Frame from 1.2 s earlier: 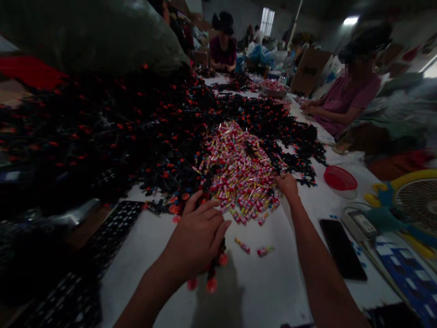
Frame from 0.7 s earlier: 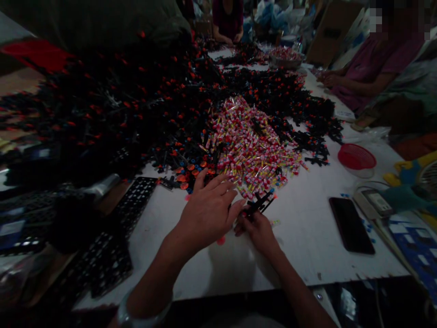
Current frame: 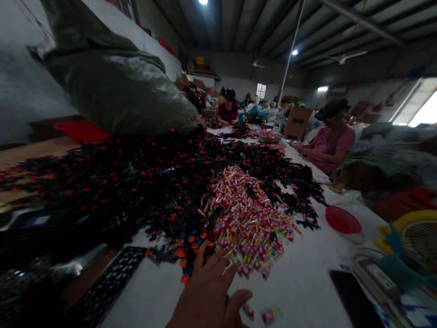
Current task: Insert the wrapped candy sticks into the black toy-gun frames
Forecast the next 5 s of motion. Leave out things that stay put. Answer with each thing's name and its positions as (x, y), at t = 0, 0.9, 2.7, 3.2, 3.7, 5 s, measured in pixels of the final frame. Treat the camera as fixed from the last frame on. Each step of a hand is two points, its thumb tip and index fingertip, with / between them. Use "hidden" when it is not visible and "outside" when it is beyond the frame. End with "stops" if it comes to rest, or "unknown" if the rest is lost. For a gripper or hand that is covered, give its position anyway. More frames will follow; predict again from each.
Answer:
black rack filled with toy guns: (198, 273) (217, 325) (214, 295) stops
clear plastic bag: (82, 262) (82, 262) (67, 280) (112, 238) (133, 228) (169, 252)
left hand: (248, 294)/(244, 270) (185, 327)/(194, 288) (122, 248)/(111, 246) (125, 207)/(117, 207) (147, 178)/(145, 181) (183, 218)/(183, 223)
right hand: (221, 308)/(216, 284) (247, 309)/(238, 295) unknown

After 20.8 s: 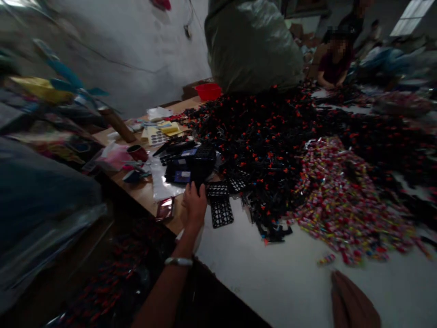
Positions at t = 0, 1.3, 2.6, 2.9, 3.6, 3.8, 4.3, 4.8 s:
stack of black perforated racks: (190, 169) hidden hidden hidden (220, 177) stops
black toy gun: hidden hidden hidden (337, 255) (297, 256) (290, 254) (292, 251) (288, 248)
wrapped candy stick: (326, 261) (306, 242) hidden (396, 309) (327, 283) (317, 275) (319, 272) (314, 270)
right hand: (333, 295)/(335, 270) (298, 247)/(306, 246) unknown

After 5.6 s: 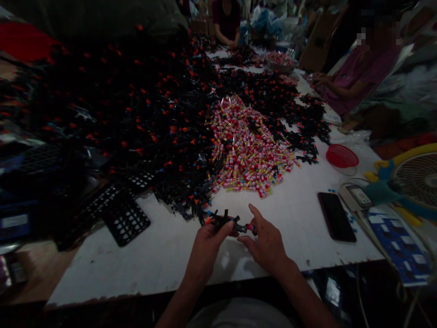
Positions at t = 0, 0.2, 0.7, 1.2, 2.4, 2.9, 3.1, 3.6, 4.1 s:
black toy gun: (224, 223) (227, 224) (230, 210) stops
wrapped candy stick: (250, 229) (250, 233) (253, 217) stops
black toy gun: hidden hidden hidden hidden (220, 215) (225, 212) (230, 218) (226, 219) (211, 226)
wrapped candy stick: hidden hidden hidden (262, 188) (265, 203) (253, 220) (254, 216) (252, 221) (247, 228)
left hand: (235, 223)/(235, 221) (234, 223)/(236, 226) (236, 223)/(238, 220) (209, 190)/(203, 183) (225, 207)/(219, 206) (223, 211)/(221, 210) (233, 223)/(232, 217) (224, 224)/(223, 215) (222, 224)/(223, 224)
right hand: (242, 234)/(251, 206) (241, 235)/(246, 216) (271, 195)/(266, 186) (263, 194)/(261, 189) (261, 202)/(260, 202) (241, 222)/(240, 222) (244, 215)/(242, 211) (244, 215)/(243, 224) (241, 230)/(238, 227)

